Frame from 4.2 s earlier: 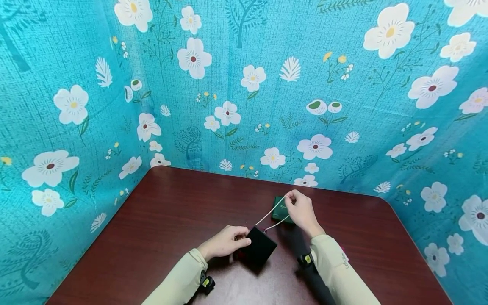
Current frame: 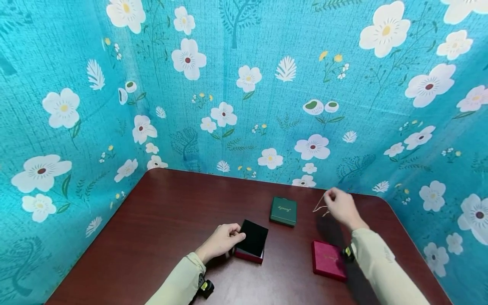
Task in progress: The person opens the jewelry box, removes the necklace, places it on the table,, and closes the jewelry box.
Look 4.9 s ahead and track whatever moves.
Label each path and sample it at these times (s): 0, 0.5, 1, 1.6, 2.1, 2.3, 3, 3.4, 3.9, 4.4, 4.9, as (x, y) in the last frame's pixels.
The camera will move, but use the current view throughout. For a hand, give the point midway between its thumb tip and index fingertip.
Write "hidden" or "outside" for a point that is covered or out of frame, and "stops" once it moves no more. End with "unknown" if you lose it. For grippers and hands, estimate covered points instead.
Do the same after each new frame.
thin chain necklace: (322, 207) (317, 210) (317, 214) (313, 216) (308, 218) stops
right hand: (330, 195) (309, 222) (307, 238) (304, 241) (295, 238) (289, 236) (262, 234) (264, 230) (266, 229) stops

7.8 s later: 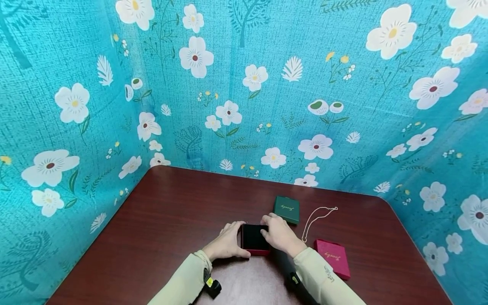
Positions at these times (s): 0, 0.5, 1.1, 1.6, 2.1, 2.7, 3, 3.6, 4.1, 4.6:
right hand: (265, 228) (263, 232) (256, 236) (255, 238) (254, 239) (253, 240) (264, 234) (303, 232) (321, 243) (332, 260)

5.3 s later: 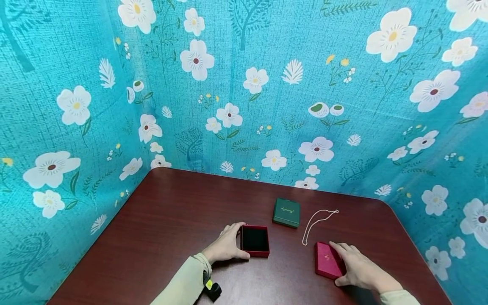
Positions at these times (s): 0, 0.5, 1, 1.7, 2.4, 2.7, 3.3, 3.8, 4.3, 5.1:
red jewelry box lid: (329, 260) (321, 253) (307, 246) (280, 238) (260, 236) (258, 237) stops
right hand: (335, 265) (329, 256) (315, 251) (287, 243) (268, 241) stops

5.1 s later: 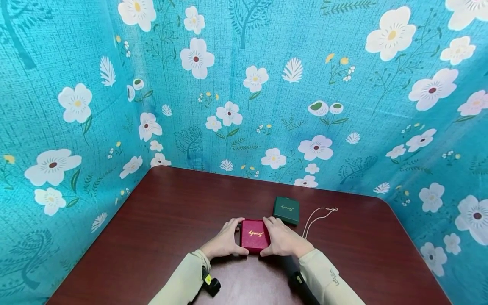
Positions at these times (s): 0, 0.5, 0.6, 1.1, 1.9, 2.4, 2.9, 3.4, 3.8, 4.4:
red jewelry box base: (255, 252) (255, 252) (255, 252) (255, 252) (255, 252) (255, 252) (251, 243) (242, 235) (236, 227) (230, 222)
red jewelry box lid: (255, 235) (255, 235) (255, 234) (255, 235) (255, 235) (254, 235) (247, 228) (240, 221) (234, 214) (231, 210)
left hand: (252, 236) (251, 236) (251, 236) (251, 237) (251, 237) (251, 236) (243, 230) (236, 222) (230, 216) (226, 210)
right hand: (265, 237) (265, 237) (265, 238) (265, 239) (265, 240) (268, 235) (283, 231) (298, 234) (305, 237) (311, 236)

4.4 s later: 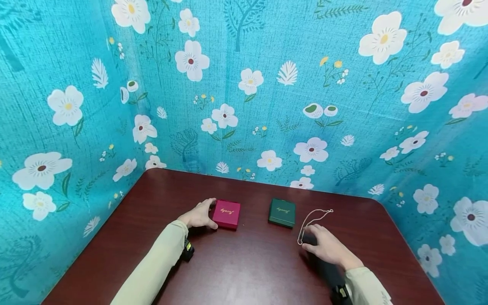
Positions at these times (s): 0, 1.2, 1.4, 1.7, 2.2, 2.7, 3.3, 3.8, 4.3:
green jewelry box: (282, 212) (282, 212) (282, 212) (282, 212) (284, 211) (282, 214) (280, 219) (279, 227) (276, 235)
left hand: (221, 213) (272, 212) (274, 213) (277, 211) (281, 210) (279, 213) (277, 220) (274, 228) (270, 236)
right hand: (306, 238) (302, 219) (299, 217) (298, 214) (294, 213) (292, 216) (289, 222) (288, 230) (285, 238)

